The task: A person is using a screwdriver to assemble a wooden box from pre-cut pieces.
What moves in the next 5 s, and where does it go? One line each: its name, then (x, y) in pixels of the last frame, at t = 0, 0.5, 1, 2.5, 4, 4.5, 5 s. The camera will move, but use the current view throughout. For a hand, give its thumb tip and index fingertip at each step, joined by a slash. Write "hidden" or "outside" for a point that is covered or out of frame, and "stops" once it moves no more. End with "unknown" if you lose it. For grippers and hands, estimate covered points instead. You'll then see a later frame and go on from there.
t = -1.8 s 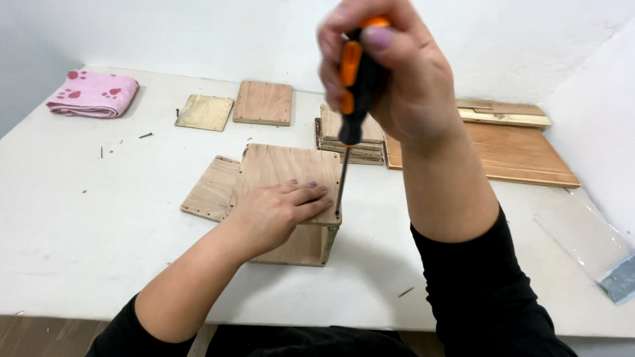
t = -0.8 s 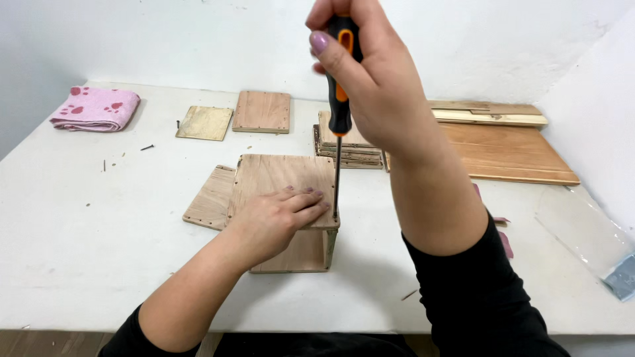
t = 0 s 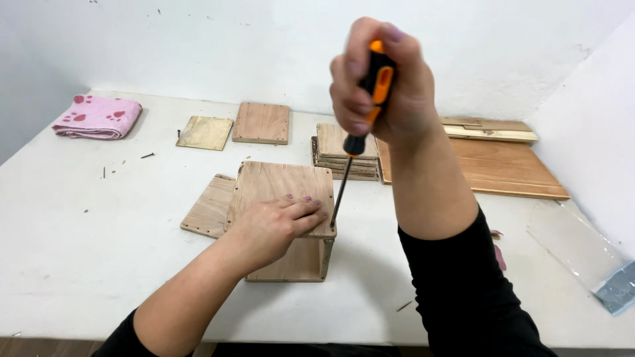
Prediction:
black and orange screwdriver: (357, 139) (338, 128) (356, 137) (359, 137) (347, 135) (355, 147) (347, 121)
square plywood panel with holes: (282, 197) (283, 197) (281, 199) (286, 184) stops
small black screw: (332, 225) (331, 224) (327, 224) (328, 206) (328, 208) (322, 202) (328, 203)
left hand: (287, 224)/(323, 215) (288, 225)/(323, 214) (285, 226)/(321, 216) (293, 206)/(323, 197) (296, 207)/(325, 197) (292, 206)/(322, 197) (290, 207)/(322, 196)
right hand: (384, 30)/(358, 73) (323, 49)/(319, 46) (361, 43)/(336, 14) (371, 54)/(361, 56) (336, 44)/(352, 54) (403, 70)/(384, 90) (356, 20)/(343, 54)

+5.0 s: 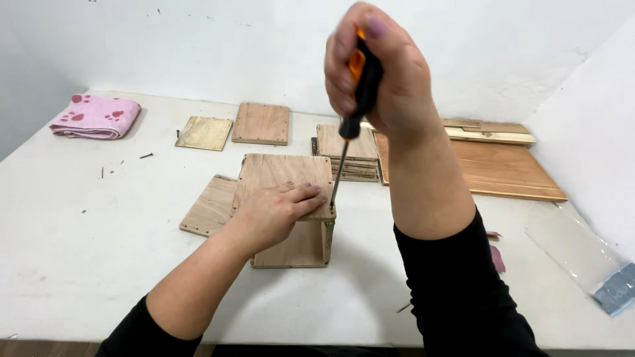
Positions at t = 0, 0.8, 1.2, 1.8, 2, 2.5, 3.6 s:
black and orange screwdriver: (351, 123) (347, 125) (354, 138) (355, 116) (350, 114) (348, 114) (345, 116)
right hand: (362, 21)/(347, 55) (356, 38)/(341, 57) (401, 44)/(361, 67) (375, 16)/(346, 39) (337, 28)/(350, 16) (361, 66)/(349, 62) (323, 75)/(338, 48)

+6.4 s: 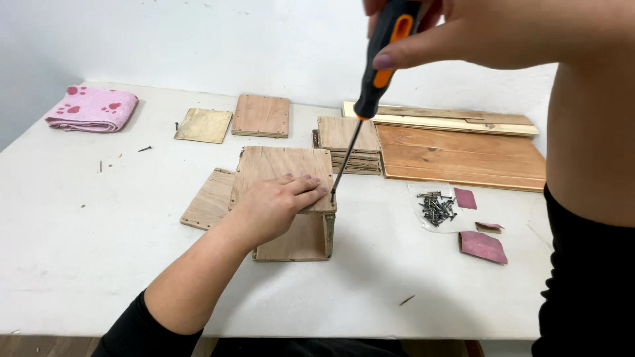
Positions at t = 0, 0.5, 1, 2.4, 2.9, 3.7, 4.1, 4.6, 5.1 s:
black and orange screwdriver: hidden (405, 179) (376, 235) (339, 231) (341, 229) (416, 221) (424, 227) (397, 200) (394, 202)
square plywood panel with holes: (283, 178) (283, 178) (298, 176) (218, 202) stops
L-shaped joined plywood panels: (310, 236) (310, 236) (310, 236) (310, 236) (318, 213) (302, 213) (299, 212) (295, 208) (293, 207)
small black screw: hidden (328, 189) (348, 214) (446, 199) hidden hidden hidden hidden hidden
left hand: (296, 202)/(317, 195) (292, 199)/(316, 188) (322, 215)/(337, 201) (222, 226)/(238, 205) (345, 234)/(323, 234) (263, 200)/(286, 224) (307, 235)/(307, 225) (308, 235)/(311, 227) (307, 235)/(310, 229)

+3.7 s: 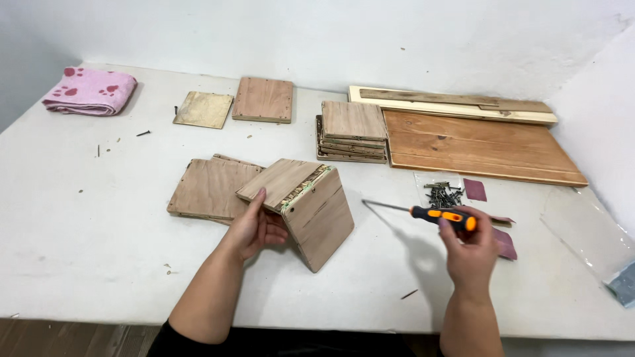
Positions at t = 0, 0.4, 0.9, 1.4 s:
black and orange screwdriver: (423, 213) (431, 221) (403, 192) (399, 194)
left hand: (264, 189)/(288, 214) (308, 226)/(309, 215) (309, 226)/(313, 218) (308, 226)/(312, 220)
right hand: (441, 224)/(458, 213) (500, 212)/(483, 200) (469, 191)/(445, 190) (469, 203)/(443, 197)

